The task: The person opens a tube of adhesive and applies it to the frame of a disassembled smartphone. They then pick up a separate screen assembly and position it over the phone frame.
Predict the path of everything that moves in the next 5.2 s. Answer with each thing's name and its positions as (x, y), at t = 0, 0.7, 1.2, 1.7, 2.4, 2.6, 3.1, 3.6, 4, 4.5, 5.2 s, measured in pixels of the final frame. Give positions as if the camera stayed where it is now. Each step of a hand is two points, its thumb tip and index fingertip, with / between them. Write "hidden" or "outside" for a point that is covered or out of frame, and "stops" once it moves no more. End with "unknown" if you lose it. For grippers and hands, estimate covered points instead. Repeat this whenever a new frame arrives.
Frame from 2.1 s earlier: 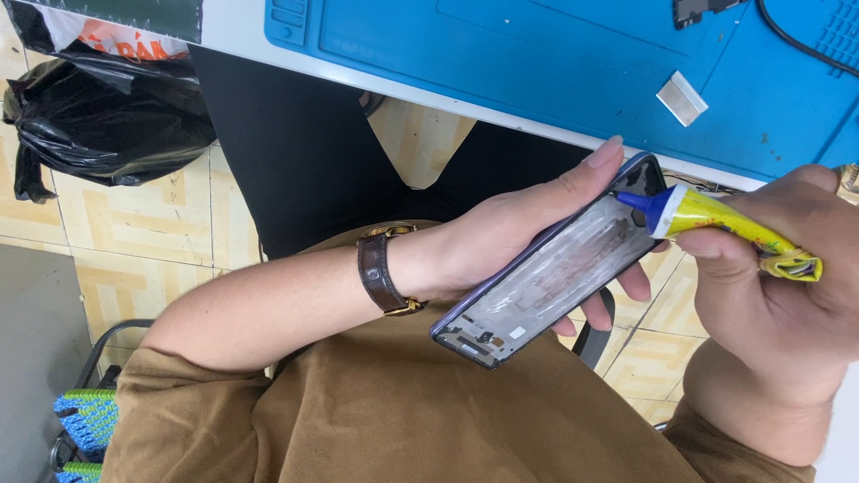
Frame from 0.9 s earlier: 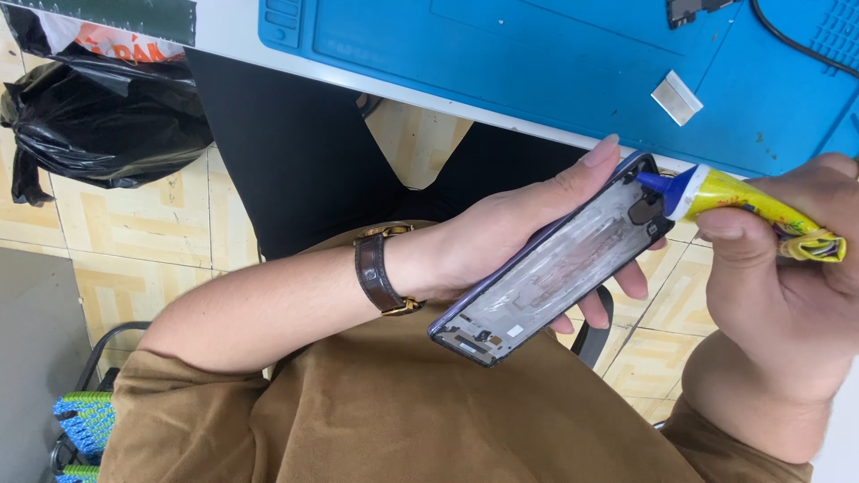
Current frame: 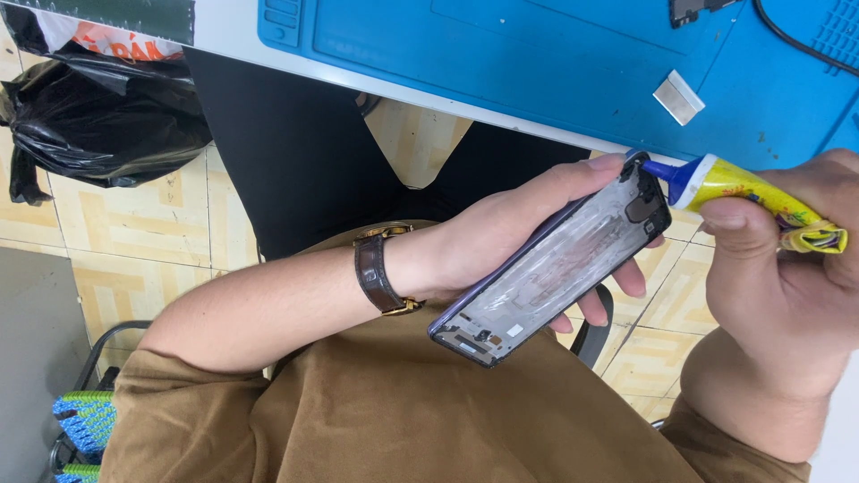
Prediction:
grey smartphone frame: (552, 260) (552, 248) (553, 247) stops
yellow adhesive tube with blue nozzle: (742, 196) (709, 188) (704, 192) (710, 190) (716, 190) (718, 191) (720, 193) stops
left hand: (610, 155)/(659, 228) (598, 138)/(656, 216) (600, 138)/(662, 212) (603, 141)/(661, 203) stops
right hand: (715, 200)/(745, 187) (686, 197)/(712, 193) (674, 210)/(718, 194) (681, 205)/(724, 192) (690, 202)/(724, 190) (694, 200)/(720, 193) (697, 203)/(729, 191) stops

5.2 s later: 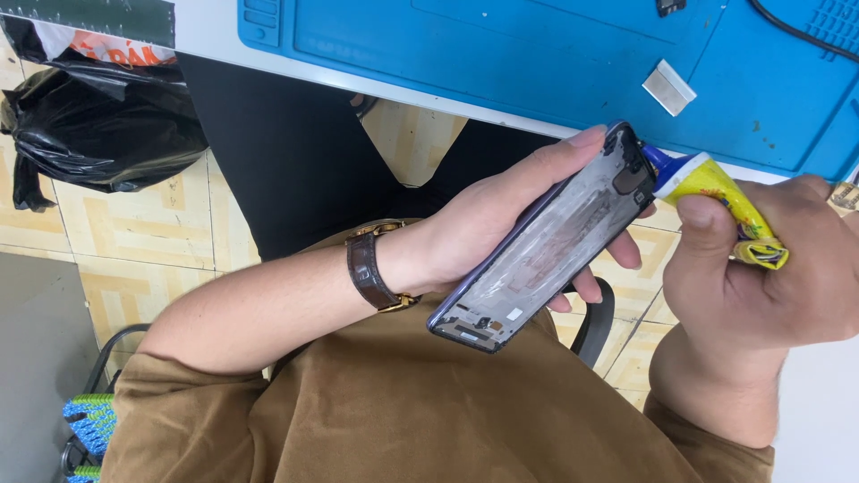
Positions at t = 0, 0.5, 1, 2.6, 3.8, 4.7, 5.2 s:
grey smartphone frame: (544, 240) (529, 227) (536, 253) outside (422, 31) (391, 15) (135, 31)
yellow adhesive tube with blue nozzle: (715, 189) (821, 367) hidden outside outside outside outside
left hand: (584, 129)/(650, 197) (548, 113)/(645, 195) (522, 149)/(648, 226) outside outside outside unknown
right hand: (689, 199)/(717, 188) (853, 417)/(798, 350) outside/(855, 437) outside outside outside outside

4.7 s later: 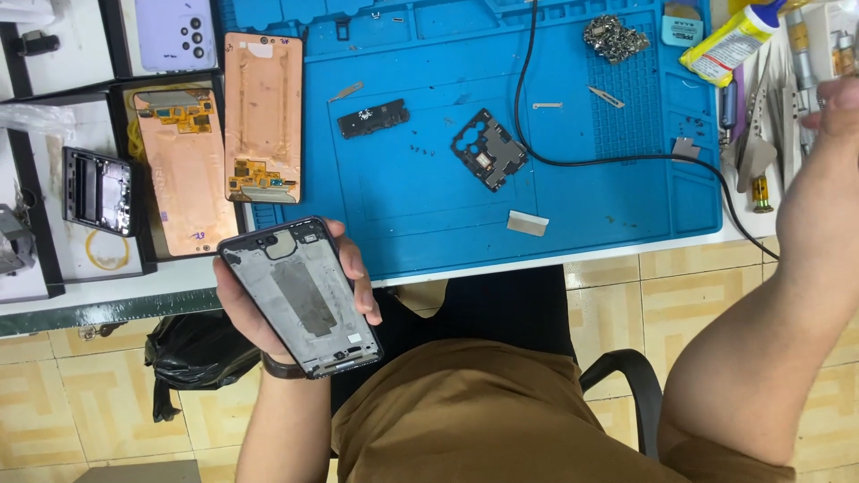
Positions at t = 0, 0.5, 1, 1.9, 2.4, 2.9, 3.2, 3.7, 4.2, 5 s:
grey smartphone frame: (299, 295) (204, 344) (37, 395) (47, 354) (46, 353) (58, 355) (89, 341) (111, 335) (117, 319) (130, 315)
copper-backed screen assembly: (263, 118) (263, 118) (263, 118) (263, 118) (247, 127) (293, 223) (318, 244) (316, 243) (306, 240) (313, 233)
left hand: (219, 262)/(337, 227) (109, 323)/(229, 266) outside/(36, 314) outside/(79, 273) outside/(72, 278) outside/(92, 280) (6, 325)/(121, 270) (27, 319)/(147, 263) (35, 301)/(148, 254) (47, 294)/(153, 243)
right hand: (844, 91)/(829, 85) (643, 216)/(624, 207) (362, 284)/(354, 252) (228, 197)/(220, 178) (218, 186)/(218, 192) (305, 279)/(292, 282) (337, 293)/(332, 295) (342, 296)/(335, 285) (359, 303)/(360, 284) (364, 291)/(313, 283)

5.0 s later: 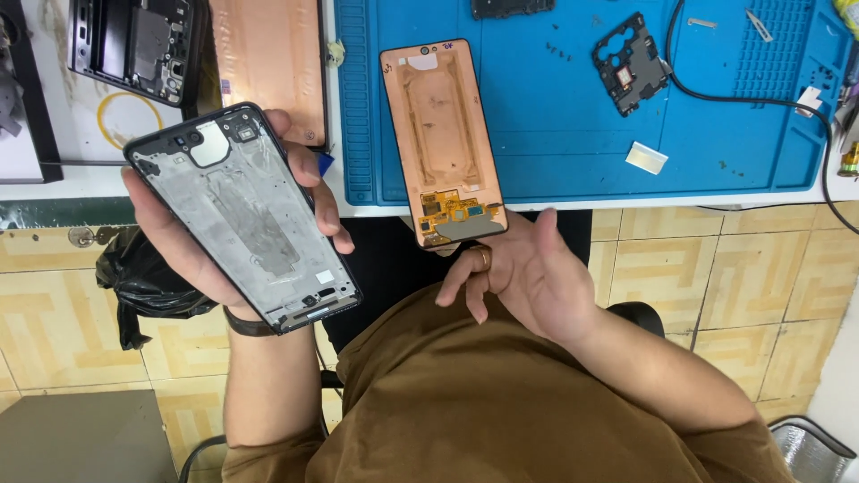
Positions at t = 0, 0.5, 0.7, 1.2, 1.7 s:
grey smartphone frame: (244, 219) (244, 220) (241, 221) (244, 222) (367, 157)
copper-backed screen assembly: (443, 144) (477, 121) (475, 116) (485, 149) (701, 144)
left hand: (131, 178)/(281, 125) (126, 169)/(280, 124) (123, 164)/(284, 119) (123, 172)/(287, 121) (256, 146)/(390, 37)
right hand: (552, 216)/(443, 204) (579, 123)/(448, 125) (550, 118)/(442, 146) (557, 159)/(447, 185) (731, 261)/(589, 170)

